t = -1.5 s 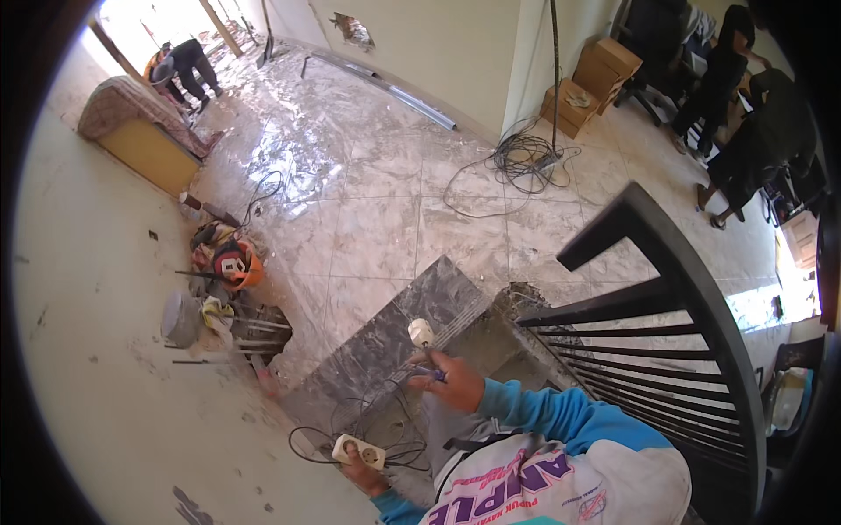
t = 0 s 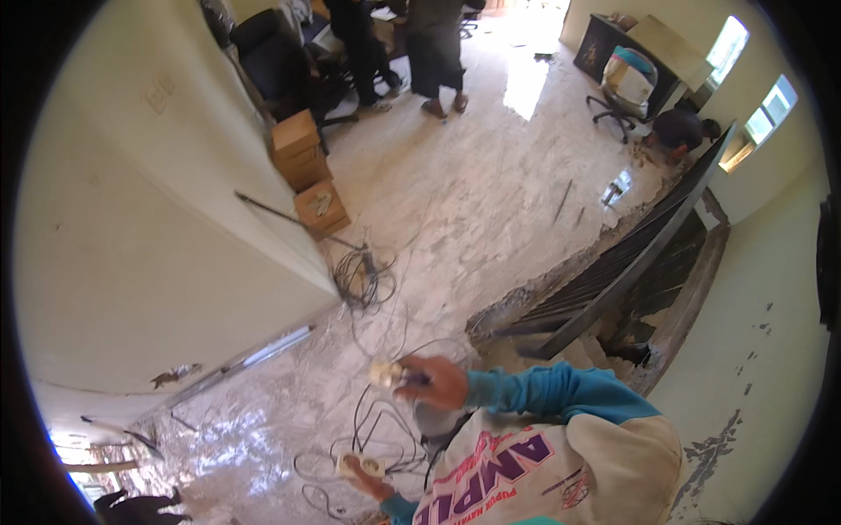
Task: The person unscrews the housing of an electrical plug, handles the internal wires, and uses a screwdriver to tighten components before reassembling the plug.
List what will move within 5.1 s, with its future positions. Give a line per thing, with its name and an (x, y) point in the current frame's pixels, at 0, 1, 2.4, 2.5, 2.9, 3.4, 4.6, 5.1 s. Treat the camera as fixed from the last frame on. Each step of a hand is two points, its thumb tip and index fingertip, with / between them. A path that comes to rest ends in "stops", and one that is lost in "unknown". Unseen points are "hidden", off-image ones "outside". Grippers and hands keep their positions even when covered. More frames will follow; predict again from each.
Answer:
cream electrical plug: (385, 374) (370, 188) (440, 108) (445, 101) (473, 66) (534, 24) (591, 17) (601, 20)
purple-handled screwdriver: (414, 379) (393, 200) (451, 110) (455, 102) (482, 68) (544, 27) (591, 20) (601, 23)
cream extension socket with black cord: (360, 466) (335, 344) (376, 133) (380, 127) (401, 115) (444, 79) (523, 39) (548, 28)
left hand: (349, 457)/(349, 456) (334, 333)/(333, 333) (383, 131)/(381, 133) (387, 124)/(384, 126) (405, 110)/(403, 114) (449, 78)/(445, 79) (529, 40)/(526, 41) (552, 28)/(550, 30)
right hand: (398, 394)/(399, 371) (377, 199)/(386, 210) (442, 103)/(444, 117) (443, 97)/(446, 110) (471, 67)/(476, 70) (531, 28)/(537, 24) (595, 18)/(590, 18) (604, 20)/(600, 21)

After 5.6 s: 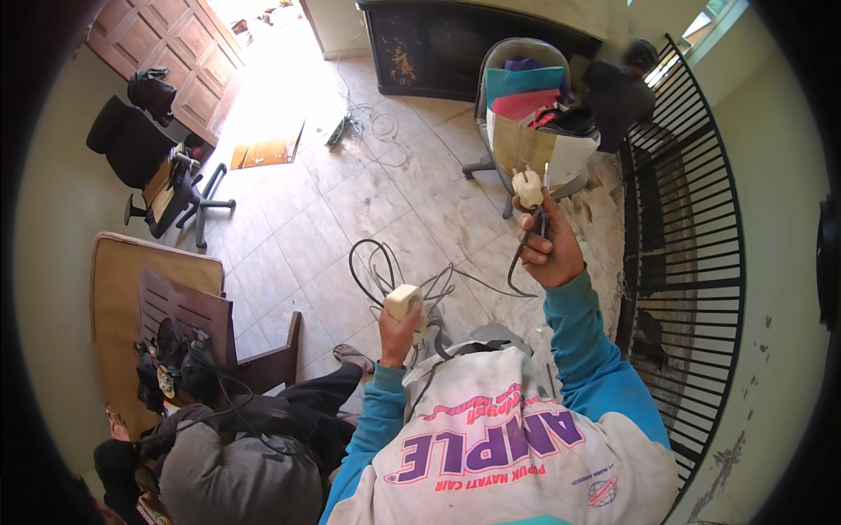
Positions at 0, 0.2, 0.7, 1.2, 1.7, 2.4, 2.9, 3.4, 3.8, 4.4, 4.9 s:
cream electrical plug: (527, 188) (501, 151) (404, 87) (377, 73) (390, 94) (413, 23) outside outside outside outside outside
purple-handled screwdriver: (544, 213) (518, 173) (427, 75) (400, 60) (409, 86) (426, 21) outside outside outside outside outside
cream extension socket with black cord: (405, 304) (393, 275) (375, 137) (361, 108) (327, 121) (357, 38) (411, 65) (428, 80) (398, 47) hidden hidden
left hand: (417, 303)/(411, 294) (406, 276)/(399, 268) (373, 142)/(376, 144) (356, 114)/(358, 121) (324, 126)/(329, 135) (356, 45)/(360, 51) (418, 65)/(418, 72) (433, 83)/(430, 88) (414, 48)/(413, 54) outside outside
right hand: (548, 193)/(520, 201) (520, 155)/(496, 164) (419, 72)/(413, 93) (390, 63)/(381, 73) (396, 90)/(396, 96) (417, 22)/(419, 27) outside/(453, 2) outside outside outside/(353, 0) outside

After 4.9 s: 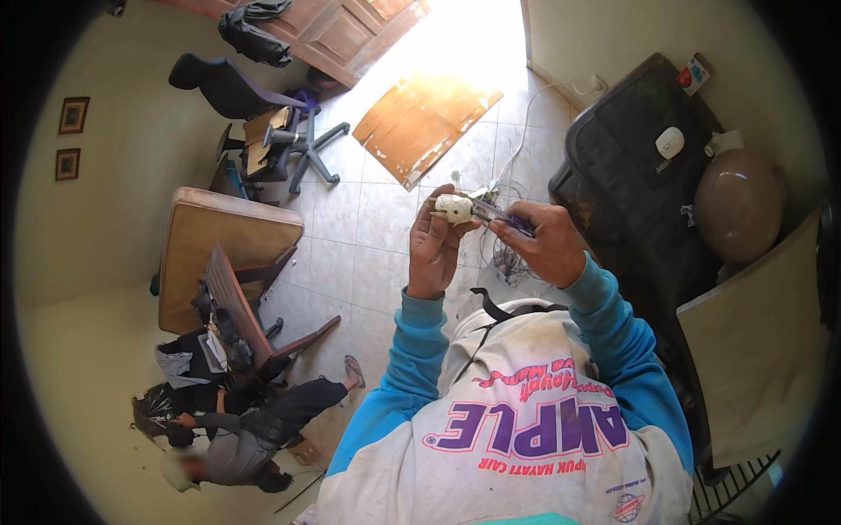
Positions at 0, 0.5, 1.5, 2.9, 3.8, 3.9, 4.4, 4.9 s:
cream electrical plug: (453, 209) (472, 204) (478, 215) (523, 165) (530, 219) (530, 220) (529, 224) (536, 232)
purple-handled screwdriver: (510, 220) (525, 215) (532, 259) hidden (573, 278) (571, 278) (563, 283) (566, 292)
left hand: (436, 216)/(450, 187) (447, 208)/(476, 181) (459, 216)/(484, 191) (495, 153)/(532, 139) (516, 197)/(542, 200) (517, 199)/(538, 199) (539, 222)/(546, 212) (540, 228)/(548, 222)
right hand: (496, 225)/(508, 221) (511, 224)/(527, 222) (527, 269)/(530, 246) outside/(475, 505) (577, 288)/(584, 286) (575, 287)/(581, 287) (565, 293)/(567, 292) (563, 295)/(570, 291)

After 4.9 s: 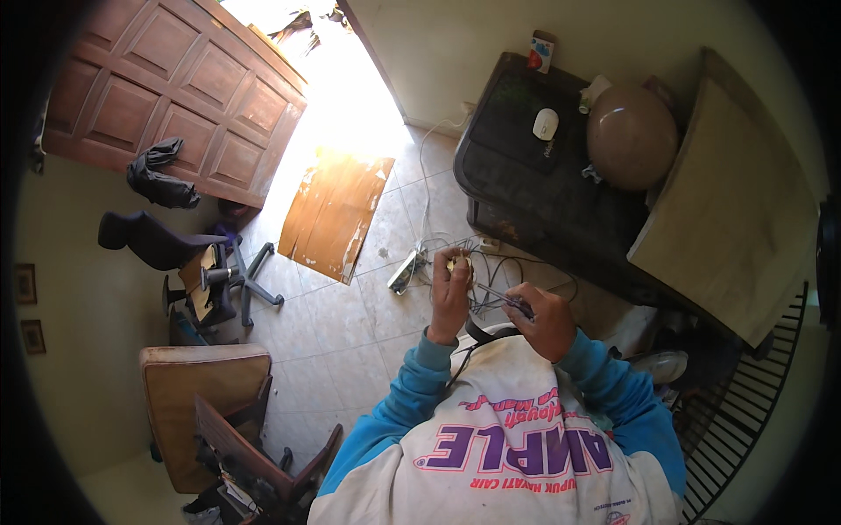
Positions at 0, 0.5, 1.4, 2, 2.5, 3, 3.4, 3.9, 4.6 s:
cream electrical plug: (459, 266) (466, 266) (469, 268) (468, 268) (470, 271) (473, 275) (480, 279) stops
purple-handled screwdriver: (510, 301) (515, 299) (515, 296) (512, 295) (512, 293) (514, 293) (509, 281) stops
left hand: (460, 261)/(465, 253) (473, 263)/(475, 258) (476, 262)/(481, 256) (475, 262)/(479, 256) (474, 263)/(478, 259) (468, 264)/(477, 263) (475, 269)/(485, 265) (481, 279)/(483, 268) (481, 279)/(480, 268)
right hand: (508, 304)/(513, 298) (512, 303)/(521, 299) (514, 300)/(527, 299) (511, 301)/(527, 299) (510, 297)/(527, 290) (511, 297)/(527, 288) (493, 287)/(503, 289) stops

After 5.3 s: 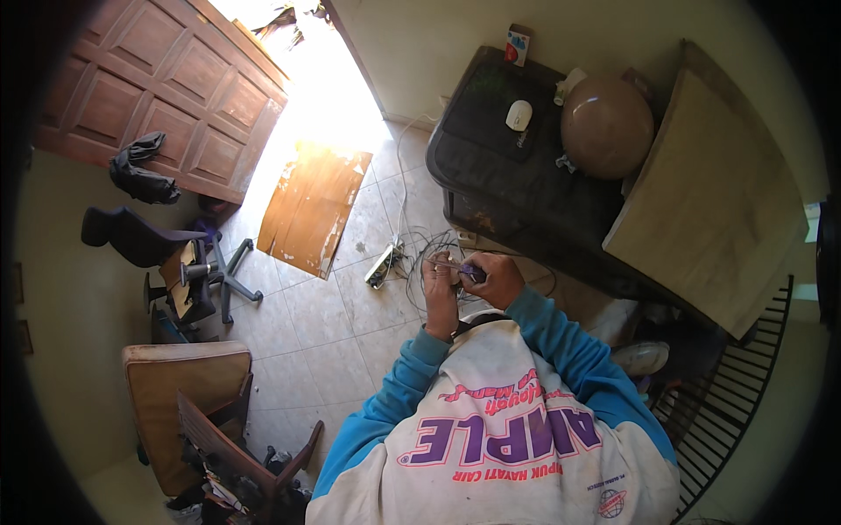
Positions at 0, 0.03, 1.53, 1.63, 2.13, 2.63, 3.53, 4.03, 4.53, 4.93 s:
cream electrical plug: (447, 269) (446, 269) (440, 266) (440, 266) (442, 270) (443, 278) (450, 283) (464, 290) (468, 291) (424, 283)
purple-handled screwdriver: (469, 270) (469, 270) (473, 260) (473, 260) (472, 267) (466, 275) (553, 189) (483, 270) (488, 276) (476, 274)
left hand: (440, 261)/(448, 254) (440, 260)/(448, 253) (447, 267)/(436, 249) (444, 266)/(436, 250) (441, 266)/(437, 254) (440, 261)/(441, 259) (471, 282)/(461, 270) (490, 294)/(471, 262) (487, 299)/(478, 275) (403, 267)/(423, 267)
right hand: (461, 277)/(467, 266) (461, 277)/(467, 266) (460, 270)/(461, 271) (459, 272)/(462, 272) (460, 279)/(464, 273) (461, 282)/(463, 271) (546, 191)/(553, 189) (471, 281)/(470, 281) (475, 281)/(472, 280) (463, 274)/(458, 270)

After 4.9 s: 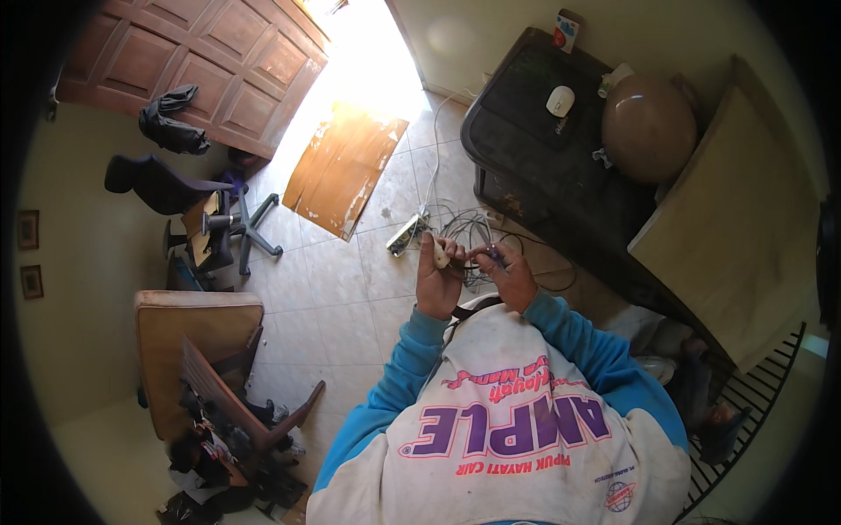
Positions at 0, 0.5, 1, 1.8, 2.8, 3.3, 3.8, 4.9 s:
cream electrical plug: (442, 256) (431, 249) (444, 252) (484, 316) (475, 295) (472, 292) (486, 278) (503, 271)
purple-handled screwdriver: (495, 255) (451, 251) (491, 244) (504, 307) (502, 284) (514, 266) (529, 260) (536, 250)
left hand: (422, 236)/(443, 239) (406, 239)/(441, 228) (451, 260)/(448, 240) (498, 333)/(486, 299) (486, 306)/(480, 287) (477, 311)/(470, 283) (474, 293)/(457, 273) (487, 285)/(480, 279)
right hand: (483, 252)/(478, 248) (439, 267)/(444, 244) (464, 255)/(476, 255) (493, 317)/(501, 321) (488, 290)/(502, 296) (499, 273)/(510, 281) (515, 270)/(517, 277) (524, 262)/(522, 266)

